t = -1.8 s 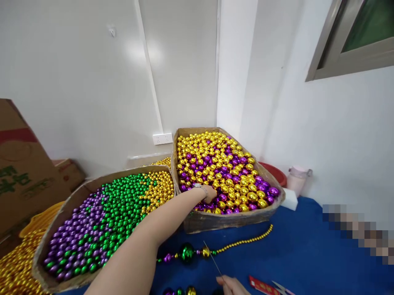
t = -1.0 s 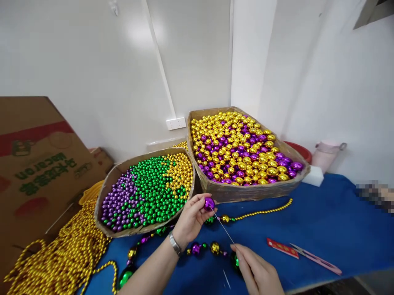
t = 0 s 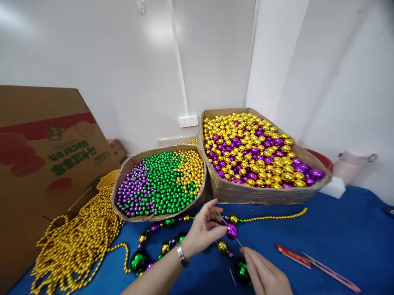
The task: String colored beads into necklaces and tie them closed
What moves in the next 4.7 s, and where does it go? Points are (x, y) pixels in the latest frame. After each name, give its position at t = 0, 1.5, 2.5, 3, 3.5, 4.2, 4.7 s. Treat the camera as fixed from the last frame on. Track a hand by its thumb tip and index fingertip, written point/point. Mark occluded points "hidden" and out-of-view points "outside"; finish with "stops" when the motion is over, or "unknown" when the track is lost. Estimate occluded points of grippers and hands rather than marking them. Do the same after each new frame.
large-bead necklace with gold strand: (191, 242) (191, 242) (195, 237) (205, 234) (219, 226) (217, 231) (204, 233)
large purple bead: (231, 231) (237, 245) hidden hidden (259, 234) (252, 230) (246, 230)
small green bead: hidden (215, 212) hidden hidden (260, 228) hidden hidden
long beading needle: (229, 229) (229, 231) (317, 233) (368, 234) (368, 255) stops
left hand: (225, 228)/(218, 201) (214, 211)/(216, 206) (270, 239)/(270, 246) (264, 232)/(264, 238) (270, 217)/(268, 224) (252, 209)/(253, 215) (261, 217)/(258, 223)
right hand: (249, 259)/(239, 249) (251, 264)/(242, 252) (275, 234)/(270, 230) (366, 227)/(359, 233) (358, 231)/(364, 229) (303, 208)/(302, 206) (283, 236)/(260, 218)

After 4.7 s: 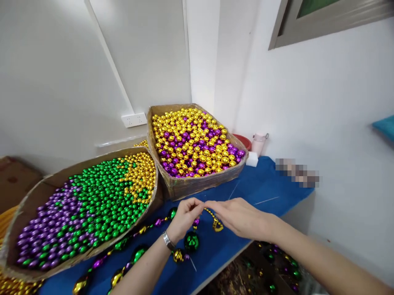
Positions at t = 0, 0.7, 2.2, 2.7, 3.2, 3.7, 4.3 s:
large-bead necklace with gold strand: (157, 243) (139, 271) outside (122, 291) (138, 293) (139, 293) (137, 290)
large purple bead: (196, 221) (197, 240) hidden hidden (179, 254) stops
left hand: (206, 204)/(206, 210) (211, 226)/(209, 232) (211, 231)/(207, 235) (203, 232)/(202, 237) (199, 231)/(201, 226) (197, 238)/(210, 231) (198, 232)/(201, 226)
right hand: (221, 214)/(205, 206) (214, 221)/(214, 221) (96, 183)/(95, 201) (168, 216)/(168, 206) (208, 249)/(206, 253) (194, 233)/(188, 239) (206, 257)/(205, 264)

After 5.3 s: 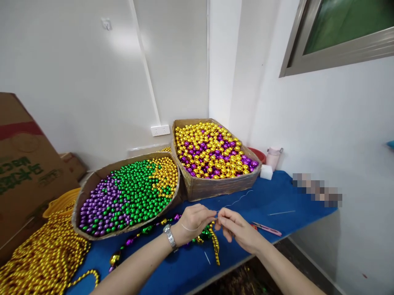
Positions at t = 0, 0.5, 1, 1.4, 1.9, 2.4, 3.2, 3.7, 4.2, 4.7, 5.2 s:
large-bead necklace with gold strand: (175, 234) (173, 236) (180, 238) (180, 237) (178, 235) (169, 230) (181, 244) (197, 248) (197, 246) (198, 244) (200, 244)
large purple bead: (203, 223) (202, 221) (204, 225) (206, 215) (205, 209) (189, 156) (183, 174) (203, 225) (217, 203) (213, 207) (213, 218)
small green bead: hidden hidden hidden hidden hidden (191, 144) (181, 164) hidden hidden hidden hidden
left hand: (213, 219)/(217, 214) (195, 206)/(198, 214) (197, 207)/(195, 218) (200, 196)/(201, 207) (203, 190)/(204, 200) (181, 111)/(182, 126) (173, 139)/(169, 153) (214, 198)/(213, 206) (217, 197)/(215, 206) (210, 193)/(209, 202) (214, 207)/(210, 215)
right hand: (218, 216)/(219, 223) (218, 224)/(220, 233) (223, 220)/(229, 234) (227, 211)/(224, 218) (218, 205)/(222, 209) (206, 143)/(220, 150) (201, 162)/(214, 169) (220, 191)/(231, 202) (221, 214)/(215, 226) (220, 230)/(211, 227) (222, 200)/(216, 192)

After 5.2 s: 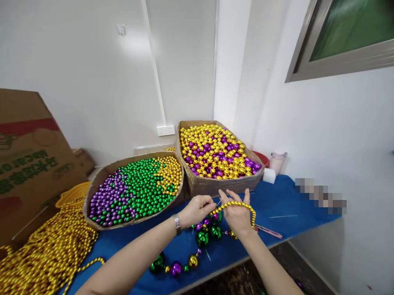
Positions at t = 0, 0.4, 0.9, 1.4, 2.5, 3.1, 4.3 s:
large-bead necklace with gold strand: (202, 238) (196, 235) (188, 240) (188, 235) (190, 238) (193, 234) (190, 239)
large purple bead: (214, 215) (201, 202) (204, 218) (193, 213) (196, 221) (184, 215) hidden
left hand: (216, 204)/(211, 211) (201, 191)/(201, 199) (205, 211)/(205, 218) (192, 210)/(191, 220) (192, 213)/(194, 216) (174, 208)/(176, 218) (191, 212)/(193, 220)
right hand: (224, 199)/(218, 191) (209, 235)/(202, 220) (206, 204)/(204, 207) (204, 202)/(205, 208) (196, 210)/(195, 215) (207, 204)/(207, 209) (191, 206)/(188, 208)

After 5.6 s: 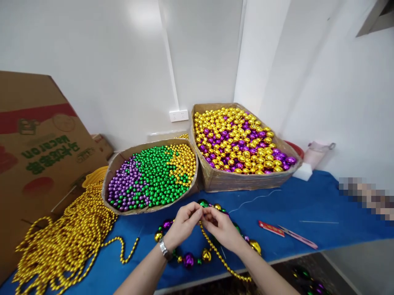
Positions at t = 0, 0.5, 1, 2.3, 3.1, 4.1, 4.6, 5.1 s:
large-bead necklace with gold strand: (206, 239) (205, 239) (206, 240) (214, 238) (209, 236) (212, 238) (212, 236) (210, 238)
pink thread snips: (299, 238) (299, 238) (299, 238) (299, 238) (292, 231) (250, 216) (295, 228) (295, 228)
red lighter: (272, 229) (272, 229) (272, 229) (272, 229) (272, 229) (268, 225) (266, 224) (230, 214)
left hand: (203, 210)/(205, 216) (201, 208)/(204, 213) (194, 209)/(194, 217) (225, 232)/(231, 225) (220, 224)/(224, 213) (221, 228)/(225, 211) (221, 226)/(222, 204) (223, 227)/(223, 203)
right hand: (202, 218)/(200, 216) (208, 219)/(208, 221) (233, 203)/(231, 210) (240, 191)/(231, 196) (299, 234)/(291, 229) (250, 216)/(246, 216) (268, 223)/(265, 218) (230, 215)/(231, 219)

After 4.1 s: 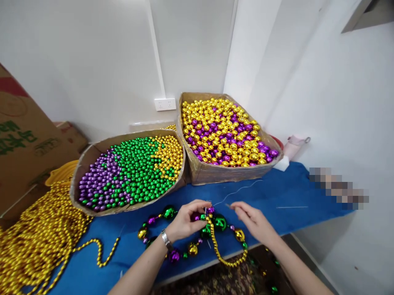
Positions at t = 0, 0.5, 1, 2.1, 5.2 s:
large-bead necklace with gold strand: (197, 234) (196, 232) (196, 234) (197, 234) outside
pink thread snips: (235, 209) (276, 218) stops
red lighter: (250, 214) (248, 214) (216, 209) (213, 207) outside
left hand: (207, 223)/(211, 205) (206, 220)/(208, 198) (209, 222)/(209, 197) (210, 223)/(210, 196) (220, 216)/(219, 201)
right hand: (235, 208)/(231, 208) (250, 212)/(247, 207) (216, 209)/(217, 213) (208, 209)/(214, 205) outside

